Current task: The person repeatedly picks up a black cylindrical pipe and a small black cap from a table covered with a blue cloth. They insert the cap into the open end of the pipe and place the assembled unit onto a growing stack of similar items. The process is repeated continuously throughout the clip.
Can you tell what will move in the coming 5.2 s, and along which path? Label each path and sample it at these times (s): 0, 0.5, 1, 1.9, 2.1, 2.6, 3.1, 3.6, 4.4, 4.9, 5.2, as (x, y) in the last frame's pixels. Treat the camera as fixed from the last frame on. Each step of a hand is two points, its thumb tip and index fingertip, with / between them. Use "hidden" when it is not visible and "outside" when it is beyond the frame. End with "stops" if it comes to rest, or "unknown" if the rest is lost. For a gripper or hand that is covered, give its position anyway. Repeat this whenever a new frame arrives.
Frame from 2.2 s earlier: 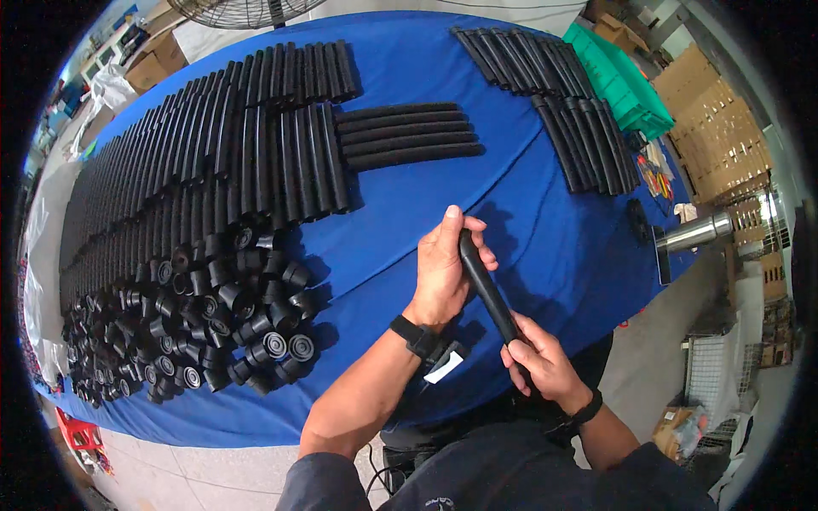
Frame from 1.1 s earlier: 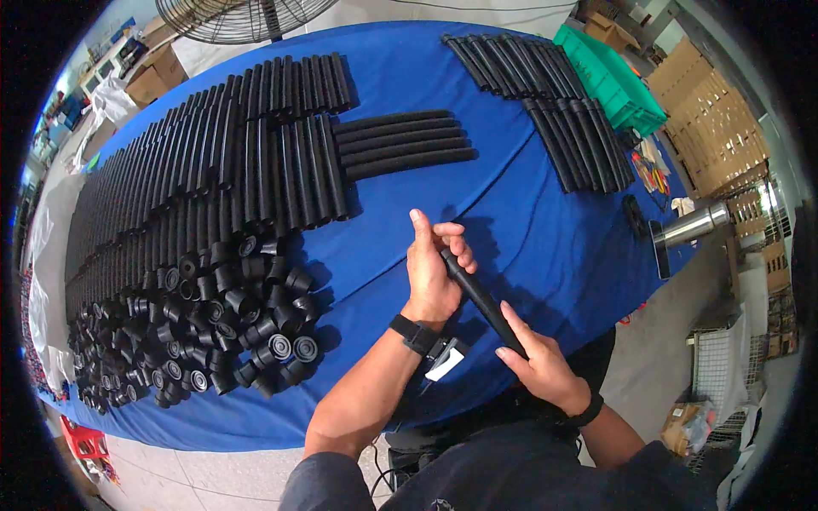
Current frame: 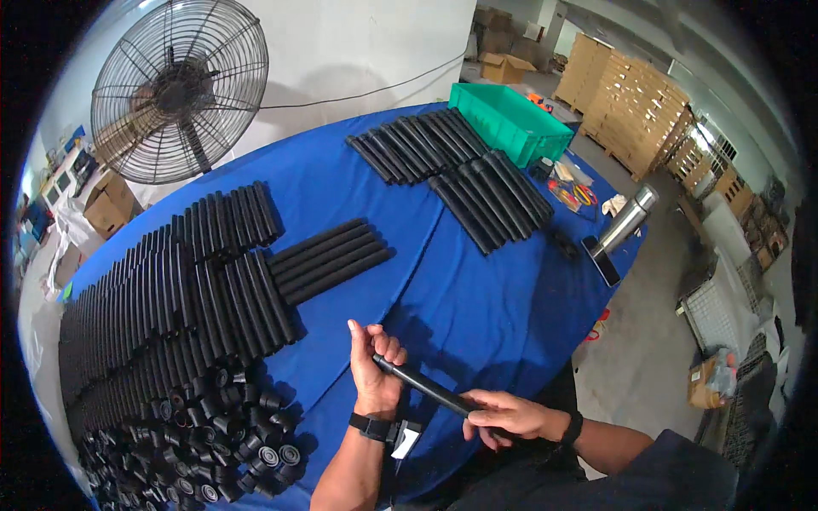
black pipe with end cap: (432, 390) (432, 395) (454, 255) (443, 210) (442, 207) (445, 219) stops
black pipe: (339, 277) (339, 277) (339, 277) (339, 277) (339, 277) (339, 277) (339, 277) (346, 293) (473, 340) stops
left hand: (343, 323)/(376, 332) (332, 328)/(371, 336) (347, 321)/(389, 312) (369, 318)/(401, 316) (372, 318)/(401, 316) (382, 315)/(406, 314) (375, 294)/(344, 267) (335, 311)/(334, 296) (292, 398)/(286, 381) (237, 429)/(220, 406) (227, 428)/(218, 411)
right hand: (467, 418)/(454, 410) (465, 427)/(467, 423) (475, 295)/(490, 283) (459, 234)/(467, 218) (457, 234)/(467, 218) (462, 292)/(469, 289) (464, 318)/(467, 320) (463, 317)/(466, 320) (478, 348)/(461, 344) stops

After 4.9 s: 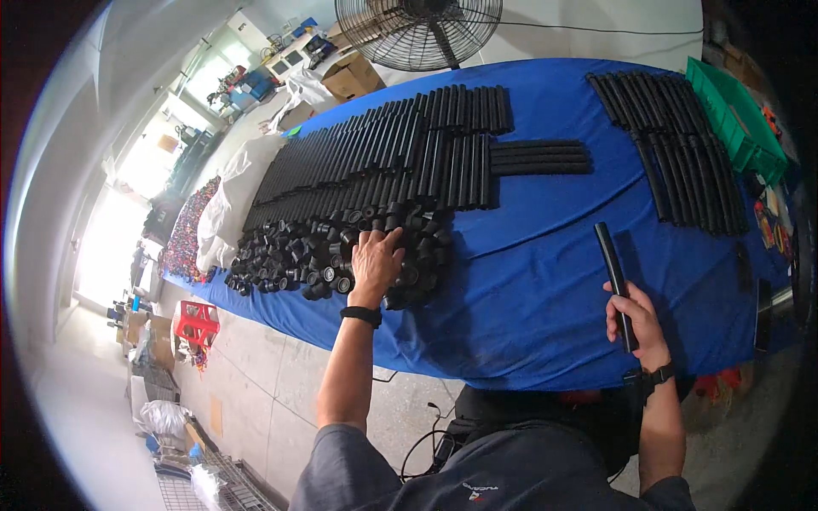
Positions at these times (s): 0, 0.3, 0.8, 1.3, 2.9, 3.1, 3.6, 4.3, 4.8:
black pipe: (617, 286) (617, 287) (615, 281) (619, 299) (622, 287) (634, 294) (633, 317) (580, 294) (574, 297)
small black cap: hidden hidden (522, 237) (578, 295) (577, 296) (578, 289) (586, 261) (570, 244) (566, 247)
left hand: (400, 252)/(398, 231) (392, 248)/(394, 233) (503, 235)/(518, 230) (593, 289)/(619, 279) (601, 283)/(622, 267) (597, 266)/(617, 255) (579, 233)/(601, 250) (559, 218)/(580, 235) (559, 222)/(572, 241)
right hand: (618, 296)/(608, 287) (616, 297)/(606, 287) (613, 295)/(604, 283) (617, 328)/(627, 306) (626, 308)/(645, 286) (629, 316)/(645, 302) (625, 337)/(631, 333) (589, 337)/(582, 328) (579, 338)/(580, 327)

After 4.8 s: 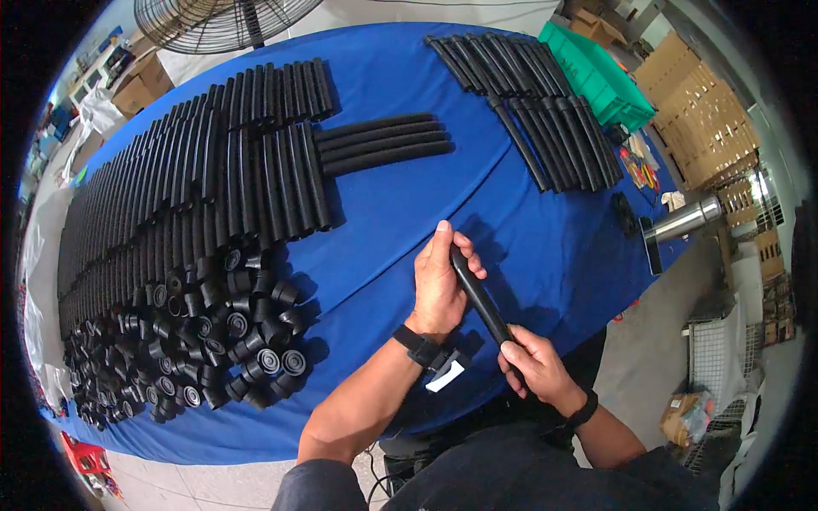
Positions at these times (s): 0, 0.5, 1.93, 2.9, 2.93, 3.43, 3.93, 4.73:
black pipe: (487, 310) (489, 302) (482, 319) (521, 299) (521, 299) (517, 300) (505, 296) (501, 308)
small black cap: (456, 253) (457, 249) (450, 261) (473, 241) (473, 241) (469, 241) (450, 241) (454, 261)
left hand: (440, 224)/(461, 244) (430, 218)/(468, 231) (436, 225)/(457, 249) (500, 240)/(492, 238) (502, 240)/(494, 240) (497, 241)/(485, 244) (472, 235)/(464, 238) (462, 234)/(464, 245)
right hand: (503, 347)/(492, 331) (504, 343)/(506, 313) (497, 364)/(484, 332) (554, 328)/(535, 327) (554, 328)/(538, 324) (545, 328)/(528, 323) (532, 326)/(518, 323) (524, 340)/(519, 336)

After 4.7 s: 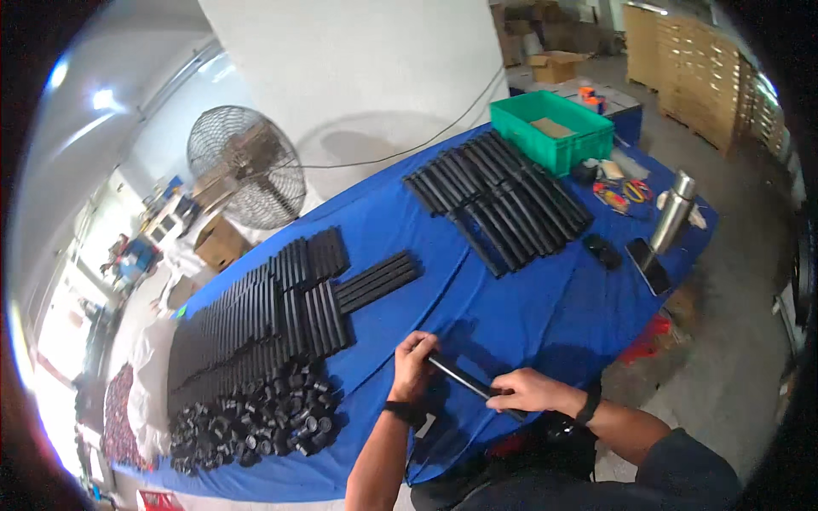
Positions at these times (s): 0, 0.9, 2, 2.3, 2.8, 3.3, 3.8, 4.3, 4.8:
black pipe: (470, 382) (521, 226) hidden hidden hidden hidden hidden hidden hidden
small black cap: (428, 354) (499, 195) hidden hidden hidden hidden hidden hidden hidden
right hand: (489, 404)/(496, 402) (519, 245)/(531, 236) (545, 197)/(551, 205) (524, 339)/(505, 337) (512, 494)/(497, 481) (537, 215)/(528, 199) (524, 236)/(524, 220) (513, 236)/(522, 224) (492, 276)/(503, 284)

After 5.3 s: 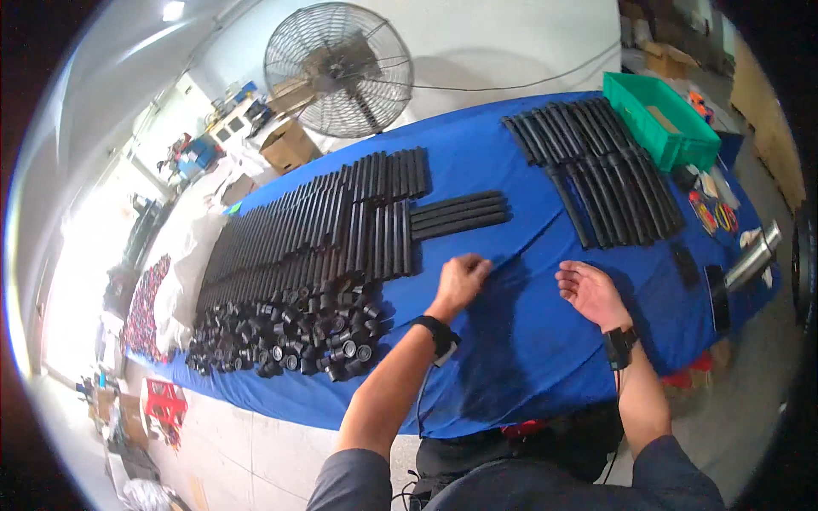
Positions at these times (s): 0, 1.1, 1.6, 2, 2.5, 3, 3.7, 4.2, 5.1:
black pipe: (460, 226) (521, 317) (551, 311) (547, 317) (548, 319) (544, 334) (527, 319) (538, 318) (540, 315)
small black cap: hidden hidden hidden (360, 372) (465, 315) (509, 346) (507, 329) (512, 341) (513, 326)
left hand: (488, 262)/(484, 267) (524, 328)/(540, 311) (367, 364)/(353, 344) (366, 382)/(355, 371) (454, 302)/(471, 297) (513, 332)/(544, 313) (511, 314)/(535, 299) (521, 328)/(548, 312) (517, 299)/(538, 301)
right hand: (581, 266)/(567, 265) (536, 332)/(524, 326) (548, 316)/(534, 309) (545, 324)/(531, 315) (542, 333)/(536, 321) (558, 356)/(572, 336) (556, 351)/(568, 333) (575, 316)/(568, 317) (584, 304)/(567, 304)

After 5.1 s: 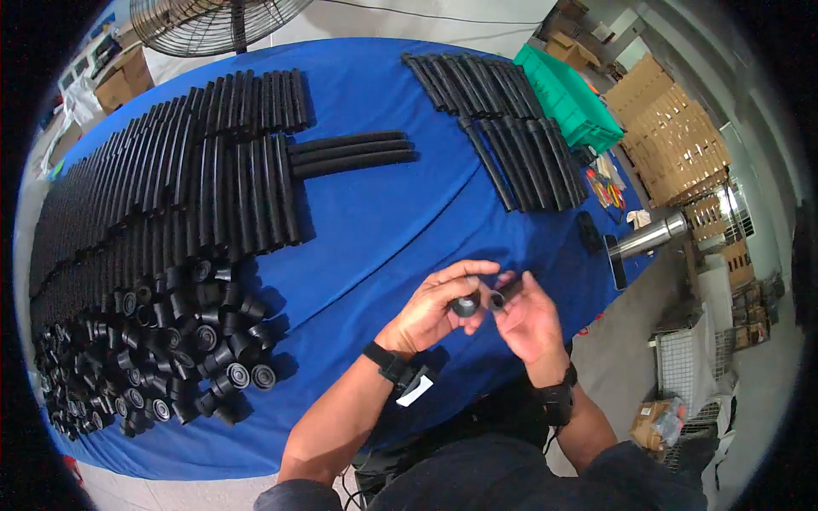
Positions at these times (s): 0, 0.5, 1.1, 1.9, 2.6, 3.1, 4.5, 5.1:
black pipe: (509, 291) (514, 320) (459, 328) (446, 319) (447, 323) (446, 321) (451, 329) (454, 330)
small black cap: (465, 304) (448, 279) (422, 265) (416, 267) (410, 271) stops
left hand: (471, 272)/(491, 273) (433, 241)/(456, 269) (388, 230)/(433, 248) (402, 235)/(424, 257) (379, 232)/(418, 261) (375, 235)/(418, 253) (395, 232)/(416, 239) (399, 236)/(413, 235)
right hand: (534, 273)/(514, 273) (519, 324)/(512, 319) (479, 349)/(458, 335) (462, 353)/(459, 318) (463, 370)/(462, 326) (464, 365)/(469, 318) (477, 364)/(456, 354) (477, 353)/(457, 350)

